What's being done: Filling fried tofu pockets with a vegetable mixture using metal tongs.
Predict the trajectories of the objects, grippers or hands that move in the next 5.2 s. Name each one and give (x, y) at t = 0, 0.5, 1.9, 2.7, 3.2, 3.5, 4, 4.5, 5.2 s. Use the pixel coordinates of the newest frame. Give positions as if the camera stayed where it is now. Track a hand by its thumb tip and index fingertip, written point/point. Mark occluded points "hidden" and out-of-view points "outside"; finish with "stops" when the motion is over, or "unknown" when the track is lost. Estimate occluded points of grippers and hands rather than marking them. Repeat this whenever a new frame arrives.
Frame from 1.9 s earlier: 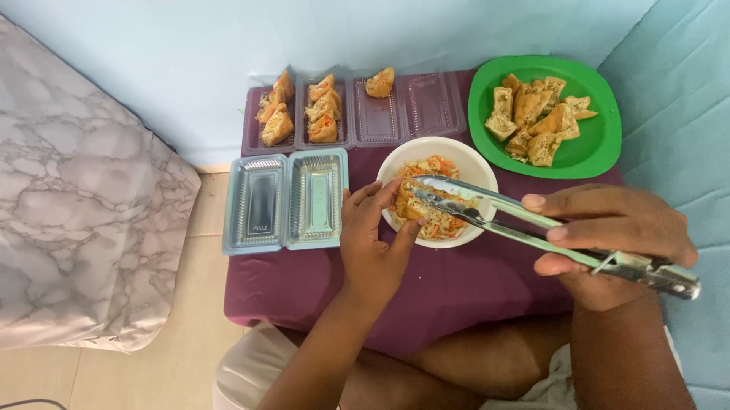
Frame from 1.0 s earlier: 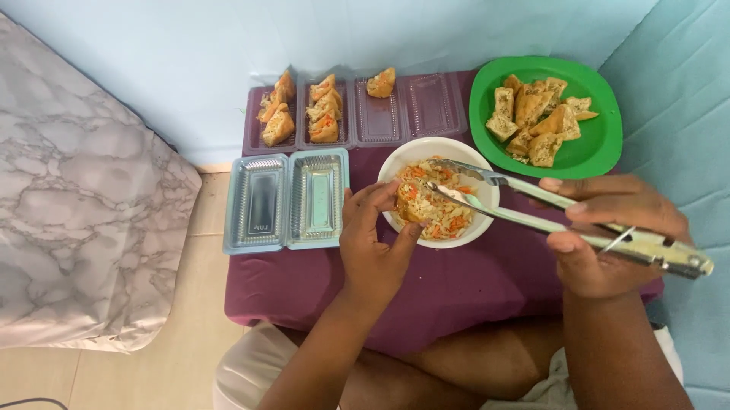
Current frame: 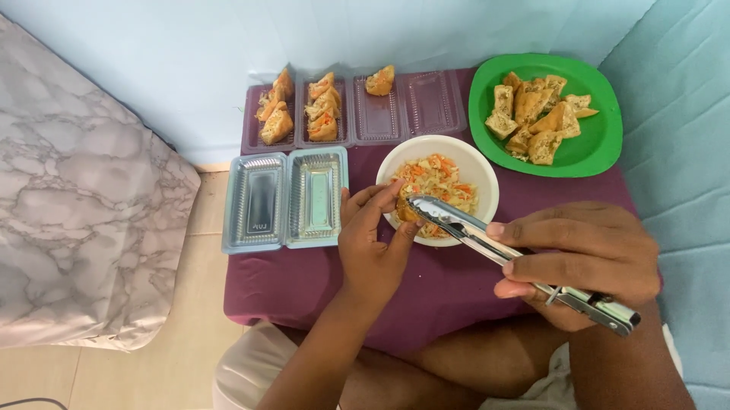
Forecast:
metal tongs: (516, 259) (531, 244) (497, 168) (501, 174) (516, 154) (528, 188) (503, 181) (530, 164) (511, 181)
fried tofu pocket: (408, 205) (412, 203) (416, 205) (406, 212) (405, 218) (407, 216) (411, 196) (409, 187) (404, 192)
left hand: (420, 225)/(402, 182) (421, 224)/(402, 182) (431, 218)/(401, 187) (417, 224)/(384, 192) (420, 229)/(382, 196) (420, 227)/(383, 194) (423, 206)/(389, 177) (411, 211)/(391, 170) (407, 209)/(382, 176)
right hand: (490, 284)/(508, 271) (505, 268)/(528, 250) (473, 182)/(483, 153) (488, 177)/(491, 164) (507, 150)/(510, 139) (502, 205)/(514, 170) (486, 204)/(489, 171) (508, 193)/(523, 146) (480, 195)/(490, 176)

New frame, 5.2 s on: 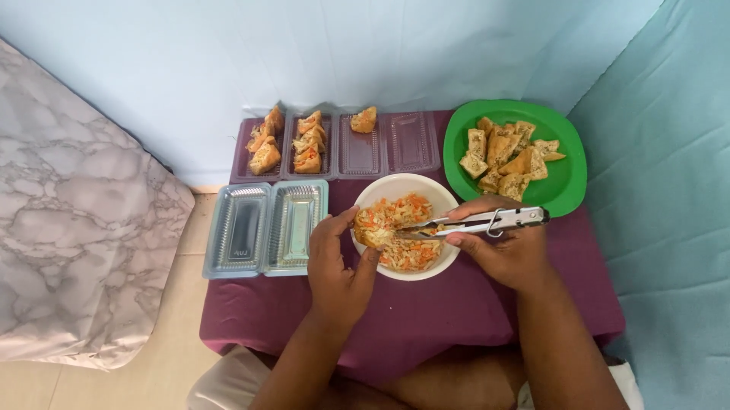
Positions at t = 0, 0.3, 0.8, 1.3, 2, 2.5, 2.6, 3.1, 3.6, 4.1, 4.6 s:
metal tongs: (468, 224) (496, 214) (480, 224) (472, 243) (462, 246) (501, 217) (503, 214) (500, 216) (480, 217) (471, 208) (485, 223)
right hand: (440, 236)/(449, 219) (466, 217)/(477, 204) (449, 234)/(460, 214) (437, 254)/(450, 234) (431, 254)/(443, 241) (476, 219)/(492, 206) (485, 217)/(497, 200) (478, 223)/(497, 194) (442, 233)/(462, 201) (440, 219)/(458, 191) (453, 233)/(467, 205)

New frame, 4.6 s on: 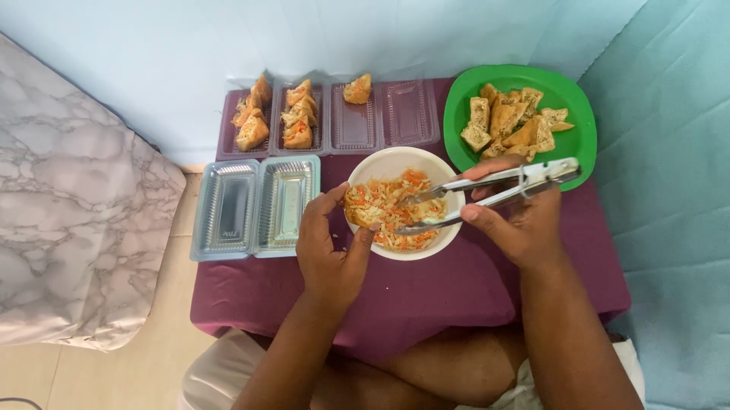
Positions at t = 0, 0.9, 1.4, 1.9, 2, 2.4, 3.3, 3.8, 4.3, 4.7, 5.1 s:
metal tongs: (488, 195) (485, 196) (470, 201) (456, 200) (474, 192) (465, 197) (457, 198) (452, 211) (440, 211) (430, 222) (423, 232)
fried tofu pocket: (363, 206) (360, 205) (359, 205) (358, 204) (357, 204) (356, 203) (343, 197) stops
left hand: (370, 223)/(343, 191) (368, 221)/(339, 189) (367, 222)/(338, 190) (367, 220)/(338, 188) (367, 219)/(338, 188) (367, 219)/(337, 186) (357, 213)/(329, 179) stops
right hand: (453, 206)/(468, 176) (448, 205)/(465, 183) (433, 211)/(447, 186) (425, 211)/(439, 188) (434, 200)/(451, 178) (428, 211)/(445, 184) (426, 216)/(440, 185) (431, 217)/(436, 205) (430, 220)/(432, 200) (419, 245)/(411, 214) (417, 250)/(412, 228)

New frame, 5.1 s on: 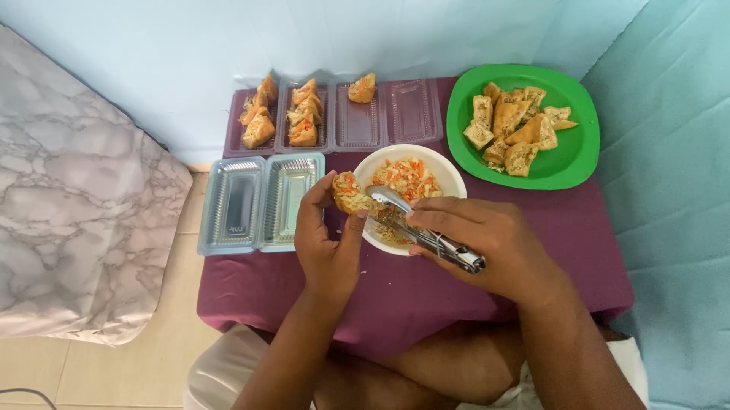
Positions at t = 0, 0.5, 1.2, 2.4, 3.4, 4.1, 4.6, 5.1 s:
metal tongs: (425, 228) (426, 220) (499, 169) (471, 236) (471, 257) (473, 245) (494, 248) (459, 238)
fried tofu pocket: (351, 195) (350, 193) (376, 202) stops
left hand: (362, 208)/(334, 176) (363, 207)/(334, 175) (378, 216)/(351, 182) (384, 216)/(363, 182) stops
right hand: (419, 246)/(414, 224) (412, 227)/(413, 211) (485, 173)/(501, 154) (455, 240)/(472, 228) (468, 269)/(462, 260) (469, 257)/(467, 250) (478, 252)/(487, 247) (452, 245)/(458, 243)

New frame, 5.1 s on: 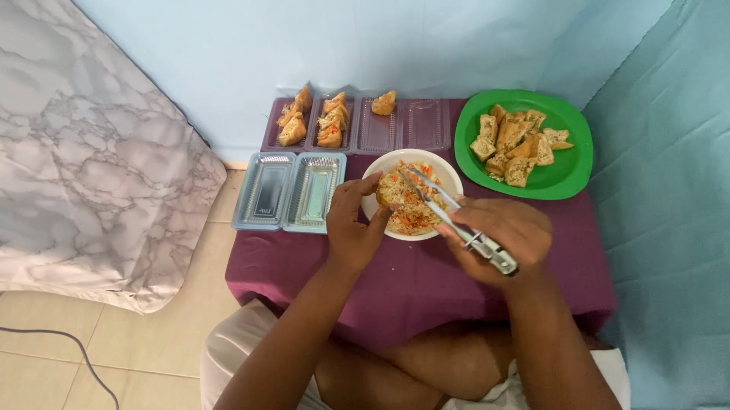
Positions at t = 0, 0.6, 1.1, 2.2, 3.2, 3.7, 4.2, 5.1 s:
metal tongs: (454, 216) (459, 232) (441, 231) (458, 215) (440, 230) (451, 223) (457, 225) (453, 237)
right hand: (448, 222)/(453, 220) (456, 236)/(455, 235) (437, 237)/(435, 232) (448, 224)/(453, 215) (441, 235)/(440, 234) (451, 232)/(450, 229) (453, 236)/(449, 231) (446, 240)/(443, 239)

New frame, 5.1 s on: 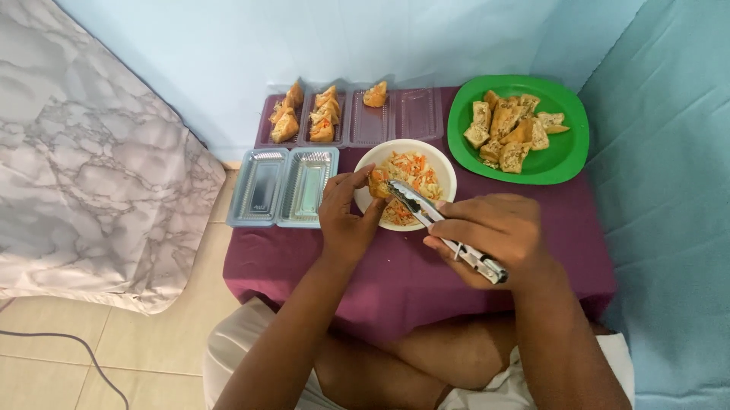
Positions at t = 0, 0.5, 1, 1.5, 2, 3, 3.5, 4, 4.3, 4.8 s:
metal tongs: (445, 229) (442, 220) (446, 214) (464, 220) (457, 228) (461, 212) (437, 215) (439, 218) (448, 205) (456, 199)
right hand: (437, 232)/(435, 232) (435, 227)/(434, 222) (437, 220)/(437, 216) (453, 224)/(451, 222) (445, 234)/(444, 229) (444, 216)/(455, 207) (428, 227)/(434, 217) (431, 230)/(433, 220) (438, 216)/(443, 205) (441, 209)/(451, 199)

